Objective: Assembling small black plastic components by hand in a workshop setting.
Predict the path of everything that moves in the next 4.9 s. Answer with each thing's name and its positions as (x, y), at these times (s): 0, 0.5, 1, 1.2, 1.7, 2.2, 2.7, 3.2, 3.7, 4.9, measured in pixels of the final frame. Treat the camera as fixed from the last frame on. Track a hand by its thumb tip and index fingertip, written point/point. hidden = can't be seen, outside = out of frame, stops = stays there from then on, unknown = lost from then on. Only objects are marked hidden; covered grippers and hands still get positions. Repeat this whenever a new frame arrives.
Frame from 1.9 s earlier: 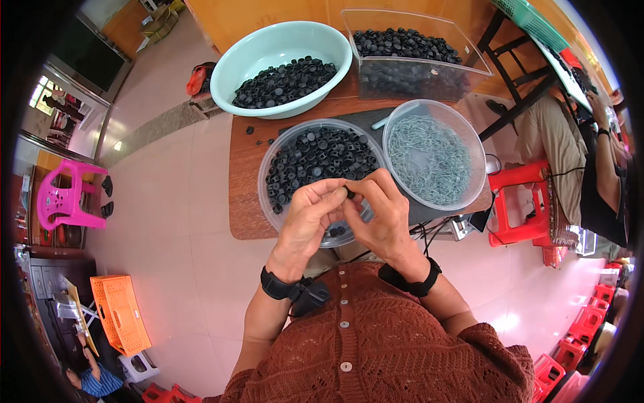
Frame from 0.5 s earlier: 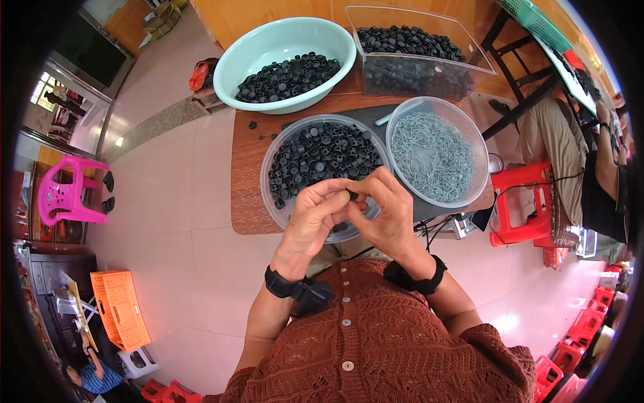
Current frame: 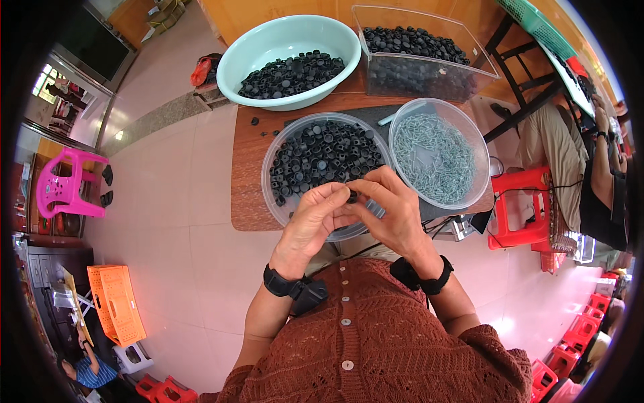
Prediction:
left hand: (342, 188)/(354, 191) (344, 189)/(362, 197) (320, 190)/(339, 190) (297, 192)/(315, 189) (270, 198)/(285, 192) (284, 200)/(297, 194) (320, 213)/(326, 203) (316, 210)/(321, 200) (324, 214)/(328, 199) (332, 214)/(333, 204)
right hand: (356, 207)/(353, 185) (359, 199)/(363, 187) (420, 57)/(425, 38) (422, 60)/(424, 31) (377, 184)/(375, 179) (332, 207)/(333, 199) (397, 170)/(399, 156) (426, 157)/(429, 155) (350, 202)/(344, 194) (345, 211)/(346, 206)

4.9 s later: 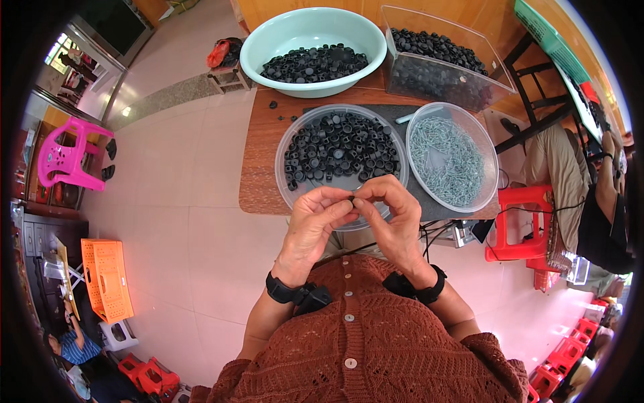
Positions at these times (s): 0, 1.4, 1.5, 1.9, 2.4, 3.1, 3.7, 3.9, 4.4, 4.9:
small black plastic insert: (352, 203) (381, 189) (379, 192) (378, 195) (367, 194) stops
round black plastic cap: hidden (345, 177) (352, 181) (354, 187) (360, 192) (355, 193) (357, 195) (357, 194) (356, 195) (361, 196)
left hand: (346, 204)/(348, 193) (341, 177)/(345, 165) (347, 181)/(353, 171) (346, 186)/(357, 173) (351, 189)/(361, 180) (340, 187)/(356, 179) (343, 189)/(356, 181) (343, 191)/(356, 182) (344, 191)/(357, 183) (349, 193)/(357, 180)
right hand: (359, 201)/(362, 196) (383, 196)/(383, 181) (380, 200)/(381, 183) (378, 204)/(382, 189) (369, 203)/(370, 189) (371, 203)/(371, 189) (368, 203)/(368, 189) (368, 202)/(369, 189) (369, 202)/(368, 190) (369, 205)/(374, 196)

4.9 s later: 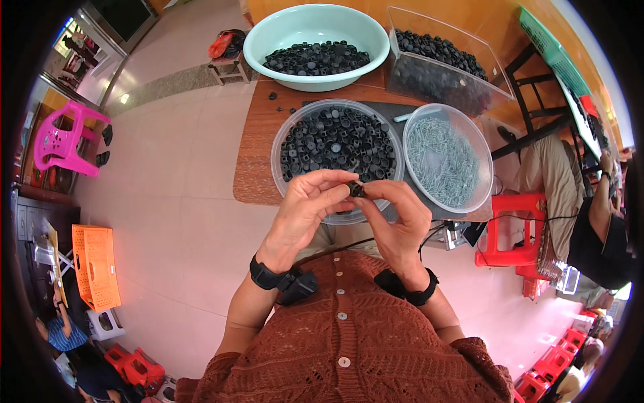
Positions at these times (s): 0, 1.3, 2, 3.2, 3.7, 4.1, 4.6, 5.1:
small black plastic insert: (360, 191) (369, 196) (383, 186) (397, 245) (384, 258) (379, 269) (380, 272) hidden
round black plastic cap: (355, 189) (365, 193) (379, 183) (393, 244) (381, 258) (376, 269) (378, 272) (366, 256)
left hand: (343, 186)/(352, 173) (355, 197)/(363, 181) (363, 181)/(373, 167) (381, 248)/(389, 230) (368, 258)/(375, 240) (364, 271)/(371, 254) (373, 277)/(377, 260) (369, 262)/(371, 245)
right hand: (363, 198)/(368, 189) (371, 205)/(377, 199) (383, 197)/(392, 189) (399, 250)/(406, 252) (394, 264)/(395, 267) (389, 273)/(391, 278) (388, 276)/(390, 280) (377, 259)/(378, 259)

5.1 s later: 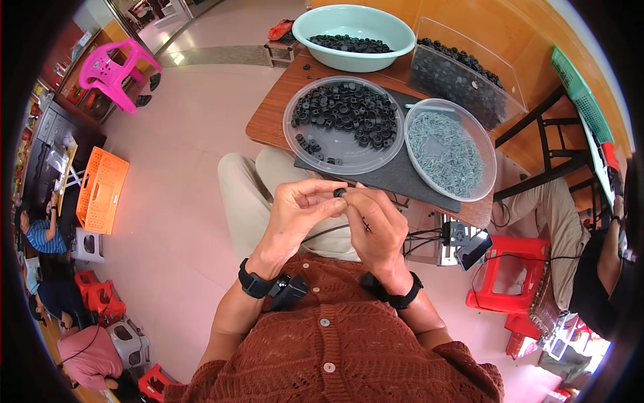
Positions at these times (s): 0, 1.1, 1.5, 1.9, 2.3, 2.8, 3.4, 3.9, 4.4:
round black plastic cap: (340, 192) (311, 194) (315, 198) (327, 204) (333, 199) (348, 190) (451, 154) (523, 58) hidden
left hand: (341, 199)/(348, 186) (304, 192)/(318, 188) (306, 196)/(321, 191) (319, 198)/(334, 199) (327, 193)/(342, 193) (343, 180)/(359, 182) (289, 173)/(313, 177) (292, 174)/(313, 174) (278, 164)/(297, 165)
right hand: (351, 202)/(350, 196) (328, 199)/(323, 191) (322, 207)/(319, 189) (323, 218)/(325, 190) (327, 212)/(328, 185) (345, 199)/(348, 171) (440, 156)/(448, 152) (513, 58)/(523, 54) (416, 130)/(415, 123)

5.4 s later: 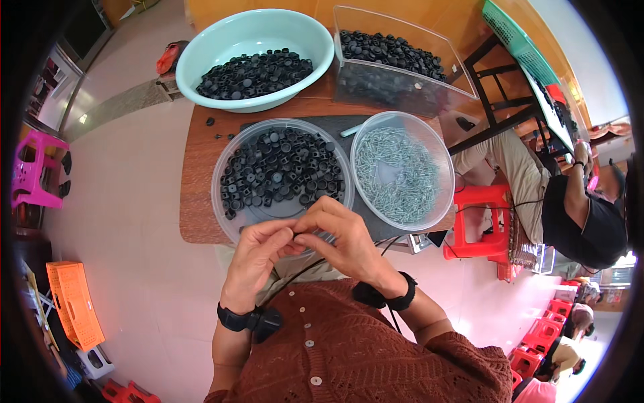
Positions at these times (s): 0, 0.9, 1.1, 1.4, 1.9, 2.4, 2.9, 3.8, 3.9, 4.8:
small black plastic insert: hidden (283, 231) (283, 227) (299, 221) (299, 227) (297, 232) (306, 235) (319, 226) (317, 224) (291, 219)
thin metal pin: hidden hidden hidden (337, 216) (300, 219) hidden hidden hidden hidden hidden
round black plastic cap: hidden hidden hidden hidden hidden hidden hidden (260, 204) (259, 202) (273, 213)
left hand: (287, 230)/(299, 221) (275, 227)/(281, 220) (275, 226)/(283, 217) (288, 222)/(296, 211) (290, 231)/(295, 216) (288, 232)/(288, 223) (294, 232)/(296, 225) (266, 207)/(261, 199) (260, 207)/(256, 201) (259, 213)/(269, 201)
right hand: (303, 240)/(303, 228) (402, 174)/(401, 168) (399, 171)/(396, 164) (339, 205)/(333, 195) (304, 221)/(302, 213) (303, 239)/(300, 227) (309, 244)/(310, 228) (319, 233)/(318, 220) (318, 232)/(317, 219) (293, 229)/(290, 212)

